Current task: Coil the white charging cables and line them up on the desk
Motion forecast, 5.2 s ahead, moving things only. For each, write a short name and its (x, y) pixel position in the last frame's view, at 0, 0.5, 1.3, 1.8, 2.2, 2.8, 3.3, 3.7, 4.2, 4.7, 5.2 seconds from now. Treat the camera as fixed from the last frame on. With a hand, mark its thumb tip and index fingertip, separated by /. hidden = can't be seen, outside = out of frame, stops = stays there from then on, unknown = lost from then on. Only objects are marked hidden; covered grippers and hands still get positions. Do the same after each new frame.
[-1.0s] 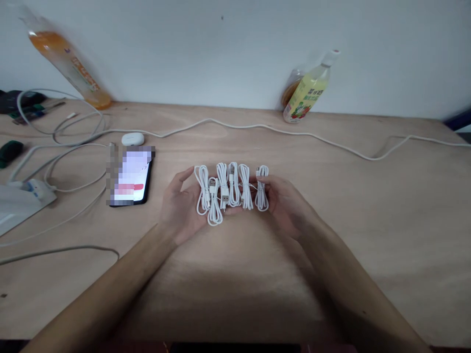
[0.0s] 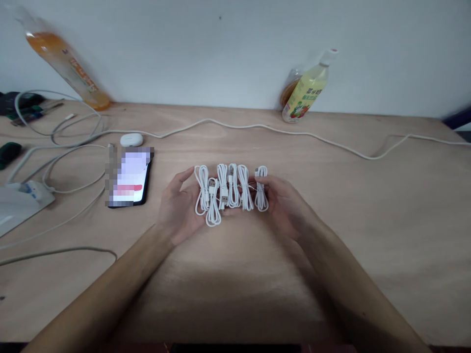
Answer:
coiled white charging cable: (202, 188) (205, 177) (192, 177) (189, 172) (188, 167) (192, 181) (191, 179) (189, 178) (190, 178) (188, 177) (186, 177)
coiled white charging cable: (213, 204) (204, 206) (197, 198) (196, 190) (205, 195) (207, 194) (206, 188) (205, 187) (204, 185) (201, 184) (200, 187)
coiled white charging cable: (222, 184) (222, 184) (217, 190) (217, 190) (217, 190) (217, 190) (217, 190) (217, 190) (211, 191) (209, 188) (211, 191)
coiled white charging cable: (233, 185) (231, 185) (228, 189) (228, 189) (228, 189) (228, 189) (228, 189) (228, 189) (220, 189) stops
coiled white charging cable: (245, 187) (239, 184) (240, 189) (240, 189) (240, 189) (240, 189) (240, 189) (235, 189) (230, 189) stops
coiled white charging cable: (261, 188) (260, 187) (257, 189) (250, 187) (250, 187) (249, 187) (248, 186) (244, 186) (239, 186) stops
left hand: (201, 164)/(230, 171) (225, 184)/(225, 171) (209, 179)/(206, 170) (205, 172)/(201, 165) (202, 169)/(199, 161) (212, 187)/(206, 191) (210, 182)/(202, 187) (207, 181)/(200, 184) (212, 185)/(200, 185) (206, 179)/(197, 183) (201, 176)/(194, 182)
right hand: (252, 177)/(241, 180) (250, 177)/(245, 179) (249, 178)/(246, 185) (251, 180)/(251, 176) (252, 181)/(251, 176) (248, 183)/(249, 178) (247, 186)/(246, 179) (242, 187)/(240, 180) (236, 188)/(235, 178) (239, 188)/(238, 177) (242, 189)/(240, 180)

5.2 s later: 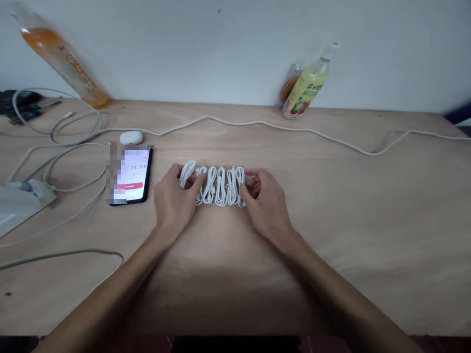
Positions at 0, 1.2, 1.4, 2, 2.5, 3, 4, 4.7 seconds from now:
coiled white charging cable: (186, 175) (209, 179) (212, 179) (200, 171) (203, 180) (204, 178) (203, 182) (205, 179)
right hand: (242, 186)/(240, 177) (243, 180)/(242, 174) (234, 184)/(230, 179) (242, 183)/(243, 178) (239, 185)/(241, 180) (241, 186)/(240, 183) (247, 184)/(249, 187) (244, 190)/(247, 177)

